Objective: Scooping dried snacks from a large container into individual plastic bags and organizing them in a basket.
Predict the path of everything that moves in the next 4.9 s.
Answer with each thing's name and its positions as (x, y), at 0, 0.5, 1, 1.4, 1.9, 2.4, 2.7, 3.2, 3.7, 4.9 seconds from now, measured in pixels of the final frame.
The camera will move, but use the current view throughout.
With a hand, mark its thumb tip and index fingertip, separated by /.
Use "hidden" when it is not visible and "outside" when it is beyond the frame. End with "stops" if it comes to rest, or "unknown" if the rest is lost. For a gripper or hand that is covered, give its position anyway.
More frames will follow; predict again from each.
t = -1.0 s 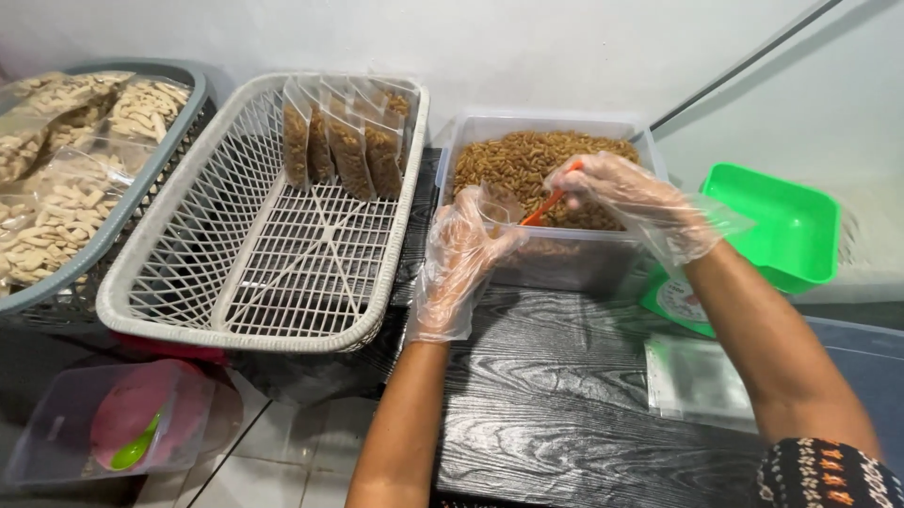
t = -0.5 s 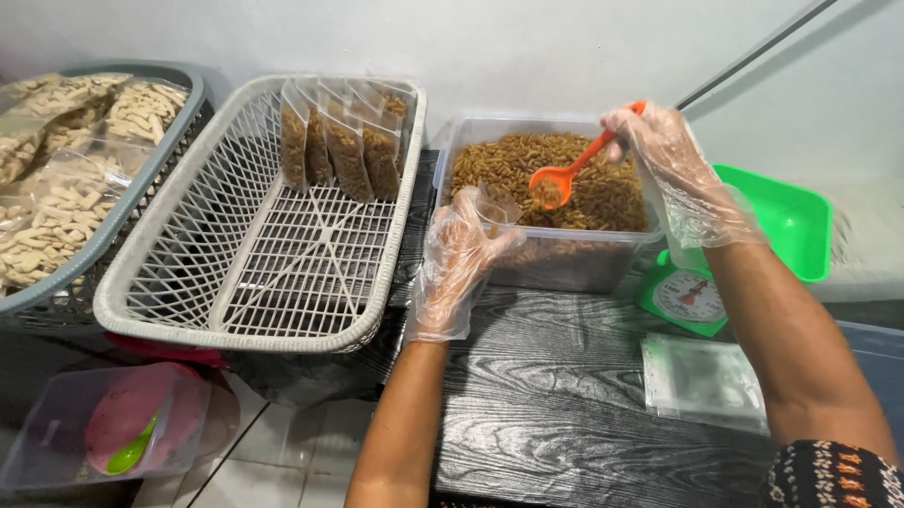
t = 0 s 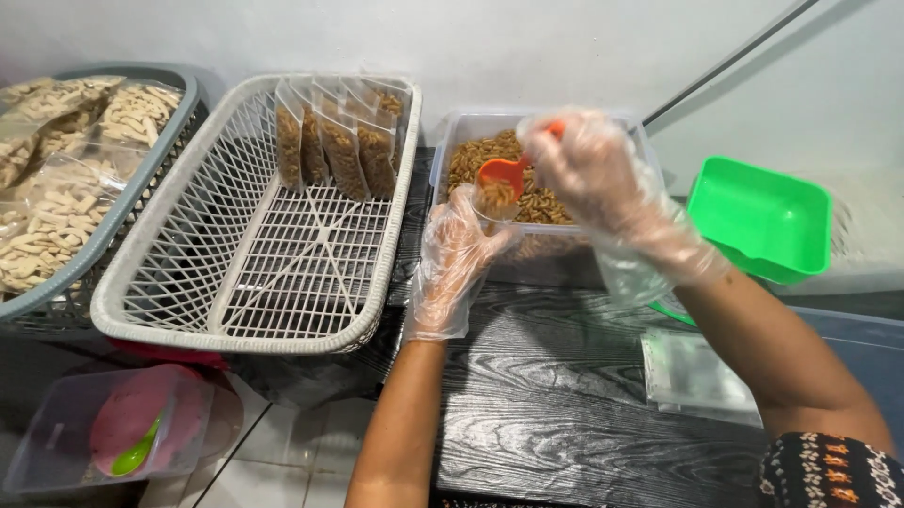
orange plastic scoop: (518, 164) (517, 145) (517, 192) (570, 191) (585, 177) (540, 142) (494, 179) (500, 161) (524, 195) (566, 145)
left hand: (519, 232)/(475, 196) (525, 227)/(482, 192) (525, 228)/(478, 197) (523, 227)/(476, 194) (518, 230)/(474, 192) (516, 232)/(479, 197) (508, 217)/(478, 196) (519, 227)/(479, 194) stops
right hand: (526, 139)/(533, 146) (527, 128)/(527, 135) (511, 189)/(507, 196) (582, 153)/(578, 170) (601, 128)/(599, 144) (571, 90)/(565, 102) (504, 174)/(511, 171) (514, 147)/(507, 151) (520, 182)/(513, 190) (602, 93)/(593, 101)

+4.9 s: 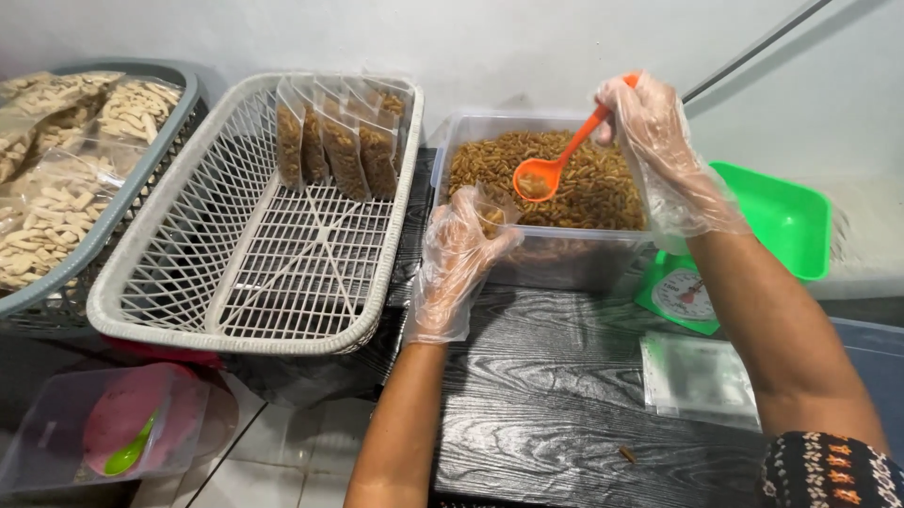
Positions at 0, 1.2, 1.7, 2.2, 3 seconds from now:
orange plastic scoop: (569, 150) (553, 216) (540, 241) stops
small clear plastic snack bag: (487, 223) (463, 260) (501, 309) (507, 318) (524, 338)
left hand: (517, 234)/(480, 199) (510, 260)/(468, 225) (540, 321)/(497, 286) (542, 336)/(504, 292) (552, 356)/(517, 304)
right hand: (605, 97)/(596, 105) (578, 192)/(577, 188) (617, 292)/(619, 284) (652, 448)/(632, 450) (550, 350)/(539, 328)

